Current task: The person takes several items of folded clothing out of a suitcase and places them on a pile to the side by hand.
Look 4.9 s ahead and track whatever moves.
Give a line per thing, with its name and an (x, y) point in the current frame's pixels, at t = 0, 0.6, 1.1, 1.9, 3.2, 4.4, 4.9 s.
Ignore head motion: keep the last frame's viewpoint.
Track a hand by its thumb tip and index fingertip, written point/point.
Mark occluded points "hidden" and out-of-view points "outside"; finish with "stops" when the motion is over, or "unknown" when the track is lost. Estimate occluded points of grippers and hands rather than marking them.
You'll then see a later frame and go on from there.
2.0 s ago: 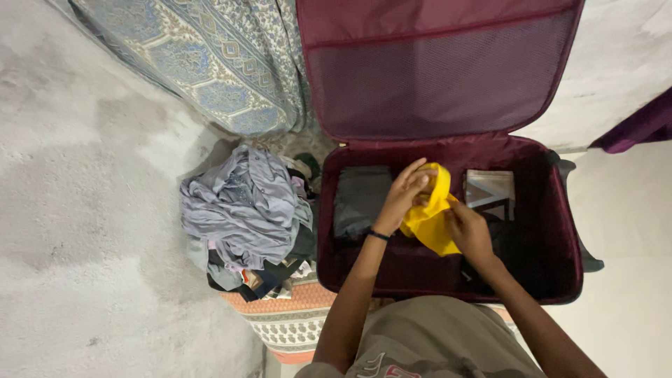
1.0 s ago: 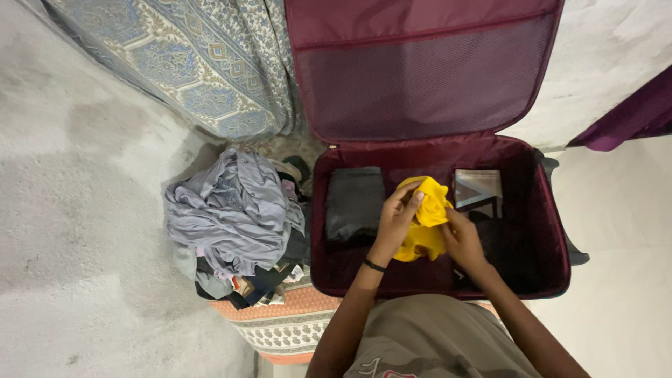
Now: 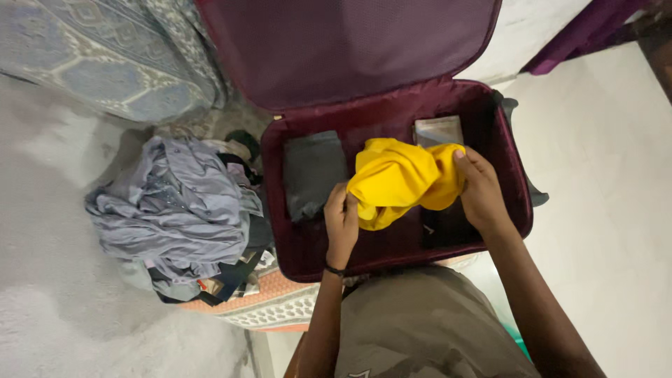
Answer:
yellow T-shirt with blue logo: (404, 181) (410, 180) (391, 199) (408, 194) (322, 222) (210, 237) (20, 280)
left hand: (353, 190)/(356, 188) (339, 193)/(350, 186) (353, 187)/(371, 169) (353, 200)/(347, 188) (270, 256)/(263, 243) (122, 300)/(88, 293) outside
right hand: (460, 152)/(441, 150) (491, 165)/(485, 158) (416, 211)/(407, 166) (450, 198)/(437, 178) (372, 165)/(351, 157) (268, 120)/(270, 87) (121, 106)/(97, 55)

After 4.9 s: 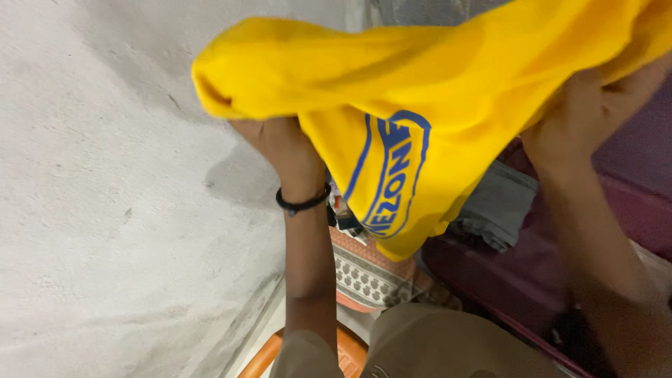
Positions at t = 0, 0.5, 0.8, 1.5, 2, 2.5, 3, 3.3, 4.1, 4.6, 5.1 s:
yellow T-shirt with blue logo: (420, 116) (375, 122) (383, 130) (380, 134) (377, 139) stops
black garment: (579, 323) (579, 323) (579, 323) (579, 323) (579, 323) (591, 325) (625, 325) (662, 330) outside outside (620, 282)
left hand: (275, 88)/(251, 67) (320, 88)/(317, 82) (362, 114)/(342, 94) (367, 129)/(356, 112) (472, 210)/(472, 192) (523, 293)/(530, 275) (550, 319)/(550, 306) (572, 332)/(584, 305) outside (525, 168)/(535, 147) (553, 284)/(546, 254)
right hand: (576, 65)/(620, 25) (421, 83)/(420, 74) (402, 109)/(408, 86) (381, 133)/(382, 114) (514, 228)/(519, 220) (588, 329)/(602, 310) (617, 322)/(625, 328) (656, 329)/(656, 335) (601, 304)/(630, 285) outside (656, 281)/(658, 278)

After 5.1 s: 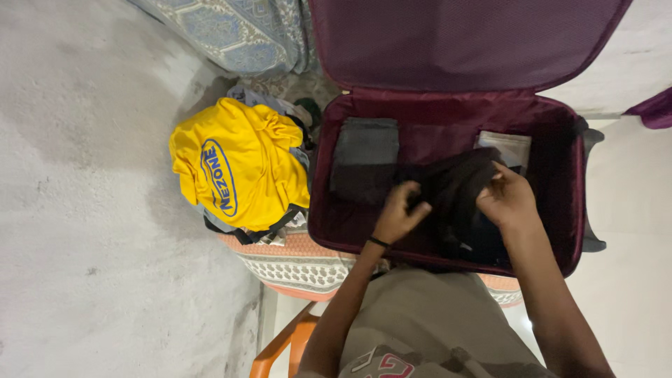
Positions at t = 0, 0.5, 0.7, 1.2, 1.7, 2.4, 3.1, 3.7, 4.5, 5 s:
black garment: (446, 189) (450, 174) (436, 180) (435, 201) (471, 205) (568, 220) (477, 182) (371, 172) (89, 103) (45, 101)
left hand: (427, 209)/(415, 184) (445, 204)/(442, 197) (431, 189)/(438, 186) (456, 244)/(468, 220) (442, 240)/(417, 182) (474, 229)/(470, 191) (337, 187)/(332, 169) (284, 190)/(266, 158) (105, 122)/outside (17, 82)/outside
right hand: (494, 163)/(493, 160) (539, 151)/(525, 144) (489, 184)/(501, 161) (457, 197)/(468, 171) (495, 182)/(491, 172) (642, 198)/(631, 192) (609, 150)/(607, 138) (464, 134)/(456, 105) outside outside

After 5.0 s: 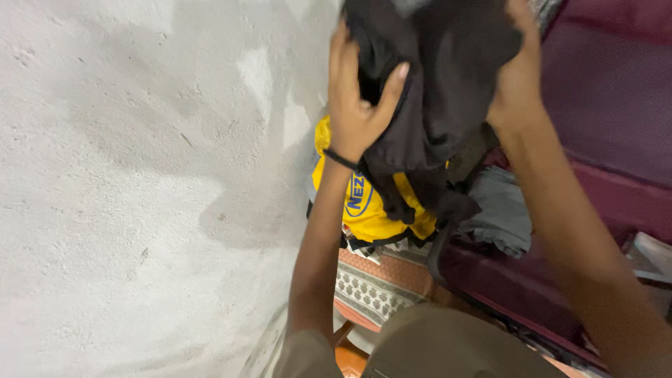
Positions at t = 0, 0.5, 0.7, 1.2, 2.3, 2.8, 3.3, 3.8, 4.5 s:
black garment: (430, 94) (408, 160) (400, 157) (394, 153) (394, 158) stops
left hand: (401, 69)/(361, 36) (372, 135)/(358, 133) (325, 121)/(326, 118) (325, 159)/(309, 162) (378, 154)/(367, 136) (485, 229)/(481, 200) (448, 208)/(445, 203) (533, 273)/(529, 258) (551, 336)/(545, 323)
right hand: (495, 17)/(476, 16) (439, 118)/(430, 112) (449, 100)/(440, 97) (439, 126)/(444, 112) (396, 157)/(396, 140) (515, 261)/(527, 243) (536, 289)/(536, 280) (595, 334)/(609, 313) (619, 370)/(636, 348)

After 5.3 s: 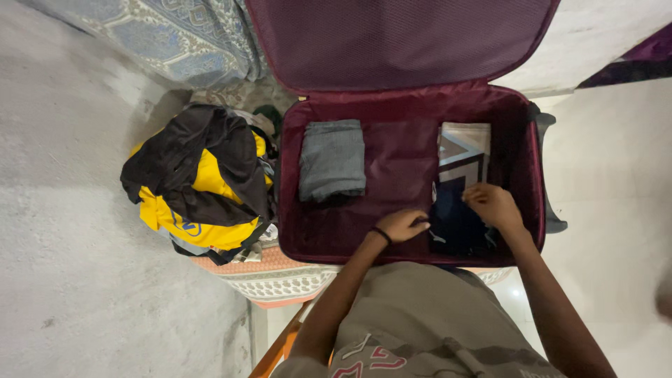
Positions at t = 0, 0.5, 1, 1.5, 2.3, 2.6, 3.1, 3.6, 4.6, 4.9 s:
navy and white patterned shirt: (462, 220) (461, 219) (431, 211) (430, 211) (426, 204) (422, 209) (431, 179) (424, 191) (469, 141) (482, 136)
left hand: (427, 226)/(424, 217) (432, 232)/(428, 223) (400, 211)/(390, 191) (412, 234)/(404, 217) (425, 213)/(422, 212) (424, 220)/(412, 214) (344, 181)/(346, 185) (365, 195)/(348, 188) (390, 137)/(364, 140) (395, 133)/(369, 109)
right hand: (465, 200)/(468, 194) (469, 211)/(477, 200) (450, 211)/(452, 199) (466, 211)/(483, 195) (429, 218)/(434, 192) (422, 216)/(427, 199) (536, 158)/(526, 154) (498, 176)/(497, 179) (572, 125)/(601, 119) (620, 94)/(641, 95)

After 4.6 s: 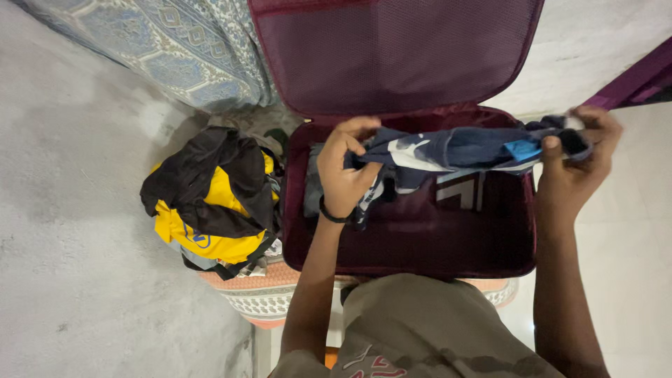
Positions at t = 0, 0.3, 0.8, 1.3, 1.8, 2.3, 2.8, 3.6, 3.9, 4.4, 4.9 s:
navy and white patterned shirt: (452, 153) (463, 148) (421, 173) (439, 186) (468, 152) (442, 146) (400, 125) (183, 144) (90, 154) (190, 170) (219, 176)
left hand: (382, 151)/(358, 153) (385, 146)/(361, 124) (345, 154)/(340, 148) (380, 204)/(368, 174) (369, 177)/(367, 153) (351, 166)/(331, 109) (295, 155)/(244, 85) (36, 185)/outside outside (112, 177)/(84, 159) (186, 174)/(152, 172)
right hand: (547, 140)/(572, 134) (589, 113)/(608, 114) (499, 166)/(493, 130) (500, 145)/(484, 122) (498, 162)/(550, 80) (513, 123)/(539, 100) (487, 79)/(525, 34) (269, 55)/outside (150, 46)/outside (187, 97)/(186, 53) (224, 130)/(221, 107)

